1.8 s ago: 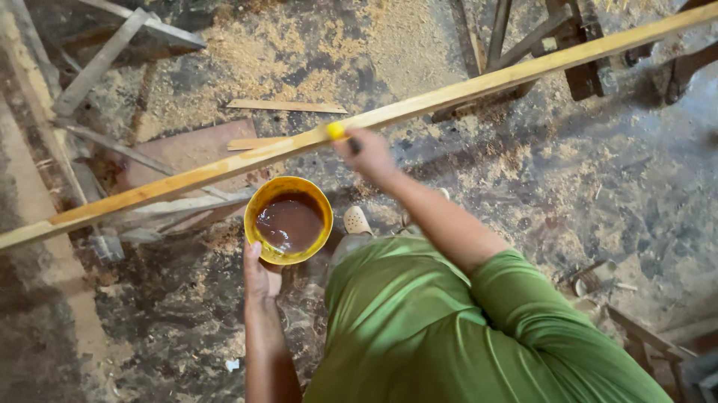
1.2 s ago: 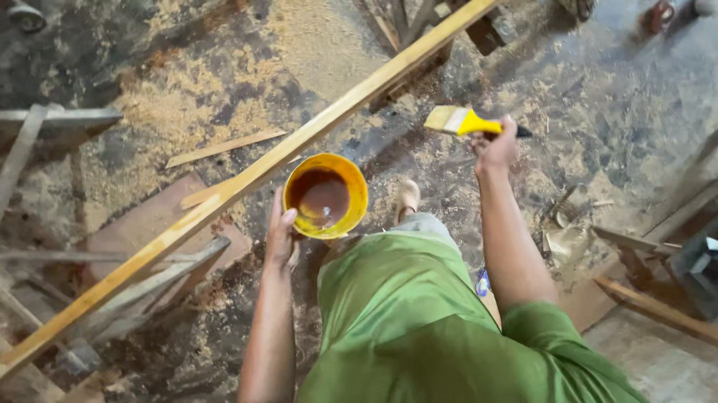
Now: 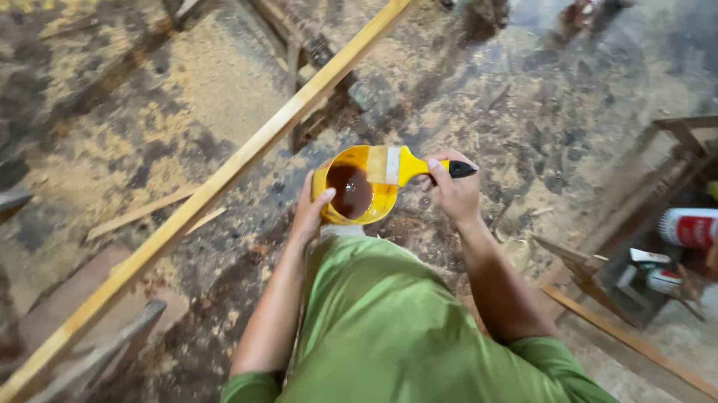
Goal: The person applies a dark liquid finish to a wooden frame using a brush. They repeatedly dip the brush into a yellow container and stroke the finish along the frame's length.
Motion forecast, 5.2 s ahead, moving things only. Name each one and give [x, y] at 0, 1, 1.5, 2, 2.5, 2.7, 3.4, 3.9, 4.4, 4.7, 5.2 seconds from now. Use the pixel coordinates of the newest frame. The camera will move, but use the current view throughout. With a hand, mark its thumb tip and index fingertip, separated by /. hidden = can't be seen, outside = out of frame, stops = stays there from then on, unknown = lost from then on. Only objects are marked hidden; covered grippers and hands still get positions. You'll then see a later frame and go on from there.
yellow plastic container: [355, 185] [358, 105] [418, 57] [413, 58] [412, 64] [413, 71] [462, 64] [478, 56] [474, 50] [444, 98] [453, 96]
yellow-handled paintbrush: [413, 166] outside outside outside [447, 51] [464, 57] [497, 55] [537, 19] outside [474, 6] [483, 0]
left hand: [331, 192]/[313, 169] [343, 116]/[325, 110] [406, 67]/[382, 63] [400, 70]/[367, 68] [411, 74]/[359, 55] [410, 79]/[364, 61] [461, 72]/[415, 53] [460, 64]/[434, 57] [466, 69]/[447, 58] [435, 121]/[429, 112] [444, 117]/[436, 107]
right hand: [431, 163]/[425, 165] outside outside outside [457, 44]/[456, 47] [480, 50]/[476, 55] [514, 50]/[519, 44] [557, 19]/[557, 15] outside [485, 18]/[483, 12] [494, 9]/outside

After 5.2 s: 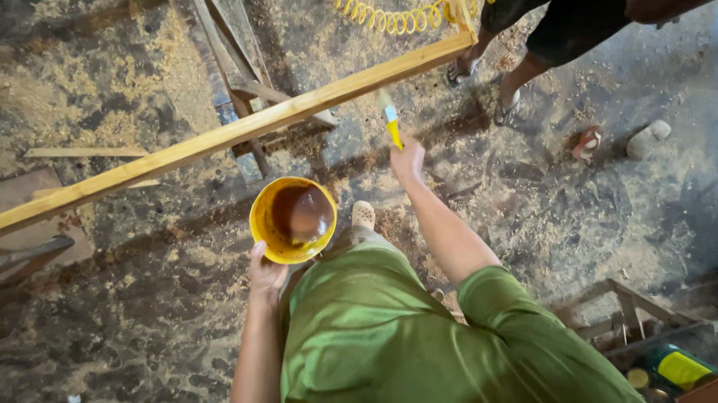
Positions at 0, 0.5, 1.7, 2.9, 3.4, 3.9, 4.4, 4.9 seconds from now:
yellow plastic container: [293, 221] [302, 218] [227, 249] [227, 224] [218, 232] [192, 234] [149, 270] [186, 275]
yellow-handled paintbrush: [394, 129] [422, 105] [390, 118] [446, 86] [344, 153] [276, 152] [242, 214] [239, 261]
left hand: [262, 242]/[272, 223] [269, 240]/[281, 221] [197, 279]/[209, 260] [193, 249]/[206, 229] [183, 255]/[195, 233] [155, 257]/[168, 235] [104, 284]/[132, 244] [140, 281]/[170, 242]
right hand: [401, 142]/[402, 130] [420, 125]/[423, 110] [374, 138]/[377, 127] [439, 100]/[440, 97] [349, 162]/[349, 159] [276, 169]/[277, 166] [244, 235]/[244, 223] [235, 286]/[239, 273]

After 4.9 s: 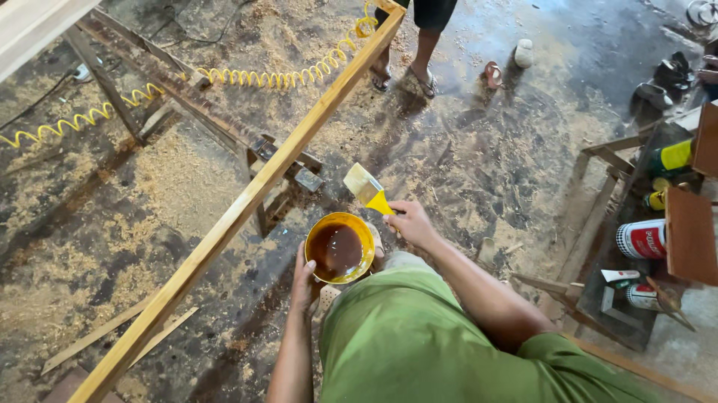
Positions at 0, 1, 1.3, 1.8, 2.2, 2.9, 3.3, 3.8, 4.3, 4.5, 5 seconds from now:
yellow plastic container: [339, 247] [384, 188] [400, 181] [413, 180] [386, 196] [307, 260] [279, 300] [278, 303] [269, 276] [267, 278] [255, 318]
yellow-handled paintbrush: [376, 199] [424, 154] [445, 151] [441, 151] [419, 162] [343, 252] [303, 287] [302, 293] [309, 206] [320, 162] [301, 201]
left hand: [313, 262]/[305, 240] [367, 199]/[356, 184] [382, 188]/[376, 177] [399, 184]/[380, 169] [373, 206]/[351, 191] [299, 282]/[263, 270] [288, 313]/[227, 316] [275, 320]/[235, 314] [255, 308]/[240, 289] [249, 310]/[238, 288] [236, 354]/[223, 329]
right hand: [385, 219]/[380, 211] [440, 168]/[427, 138] [461, 166]/[451, 137] [456, 165]/[446, 139] [439, 173]/[421, 148] [363, 251]/[341, 242] [317, 282]/[305, 273] [318, 288]/[298, 281] [330, 215]/[312, 204] [329, 176]/[321, 165] [311, 214]/[304, 199]

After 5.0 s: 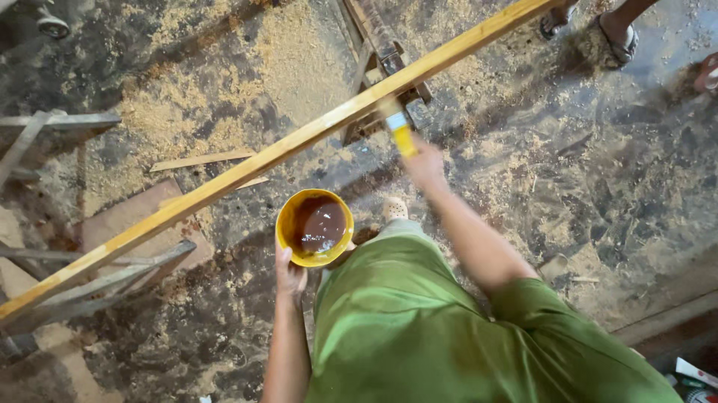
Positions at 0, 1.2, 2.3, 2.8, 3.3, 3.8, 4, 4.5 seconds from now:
yellow plastic container: [314, 227] [292, 235] [212, 293] [230, 266] [239, 271] [198, 287] [160, 317] [94, 341]
yellow-handled paintbrush: [402, 137] [386, 123] [248, 220] [440, 106] [437, 91] [237, 209] [185, 249] [215, 230]
left hand: [288, 251]/[285, 222] [264, 261]/[274, 244] [174, 312]/[192, 274] [198, 294]/[214, 271] [206, 299]/[222, 275] [169, 325]/[185, 297] [127, 349]/[147, 323] [60, 371]/[76, 336]
right hand: [405, 155]/[406, 137] [382, 138]/[382, 131] [258, 226]/[254, 215] [428, 129]/[432, 115] [431, 108]/[432, 95] [238, 228]/[239, 209] [196, 263]/[195, 245] [215, 246]/[217, 241]

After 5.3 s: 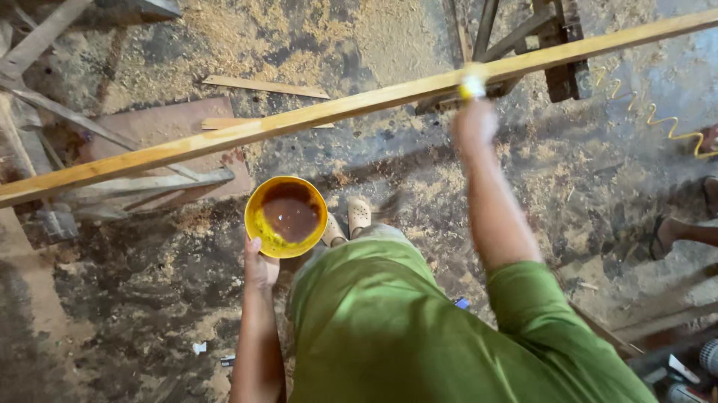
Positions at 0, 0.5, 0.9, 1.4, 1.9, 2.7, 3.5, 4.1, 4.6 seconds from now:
yellow plastic container: [286, 217] [276, 220] [225, 239] [176, 250] [172, 237] [192, 215] [177, 243] [100, 295] [103, 271]
yellow-handled paintbrush: [470, 90] [463, 125] [248, 168] [308, 179] [199, 243] [202, 198] [370, 134] [163, 173] [210, 171]
left hand: [258, 242]/[255, 214] [248, 248]/[253, 228] [192, 269]/[197, 242] [142, 269]/[139, 237] [158, 251]/[141, 211] [155, 234]/[163, 210] [139, 269]/[161, 246] [56, 331]/[81, 296] [55, 304]/[84, 274]
right hand: [467, 114]/[479, 116] [451, 132]/[448, 128] [262, 184]/[255, 173] [305, 201]/[306, 183] [205, 253]/[208, 235] [219, 220]/[207, 194] [361, 152]/[368, 137] [173, 190]/[172, 171] [209, 184]/[217, 174]

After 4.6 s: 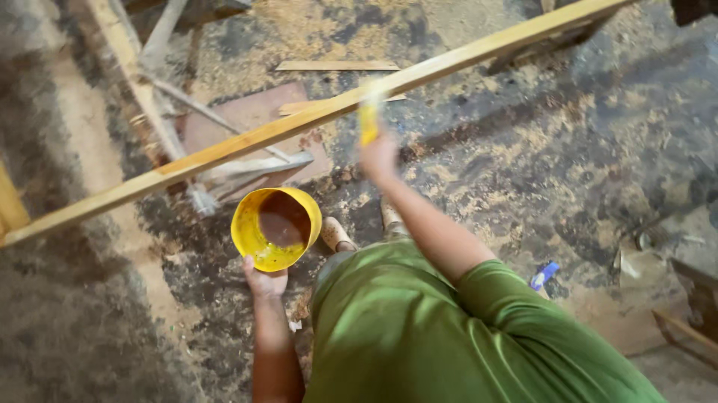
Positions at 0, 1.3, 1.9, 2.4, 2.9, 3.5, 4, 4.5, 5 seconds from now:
yellow plastic container: [276, 228] [335, 214] [253, 258] [210, 260] [194, 264] [197, 257] [188, 236] [151, 242] [86, 281]
yellow-handled paintbrush: [369, 121] [495, 94] [276, 173] [362, 142] [206, 224] [217, 258] [195, 192] [315, 154] [183, 212]
left hand: [248, 258]/[259, 233] [311, 244]/[314, 217] [225, 291]/[239, 262] [178, 287]/[191, 270] [166, 288]/[162, 258] [185, 274]/[164, 243] [163, 264]/[159, 241] [120, 269]/[130, 247] [44, 303]/[63, 272]
right hand: [368, 135]/[377, 124] [490, 107]/[490, 104] [290, 189]/[284, 181] [354, 161]/[360, 143] [224, 246]/[215, 222] [227, 262]/[233, 262] [214, 205]/[206, 193] [314, 165]/[327, 159] [195, 221]/[203, 219]

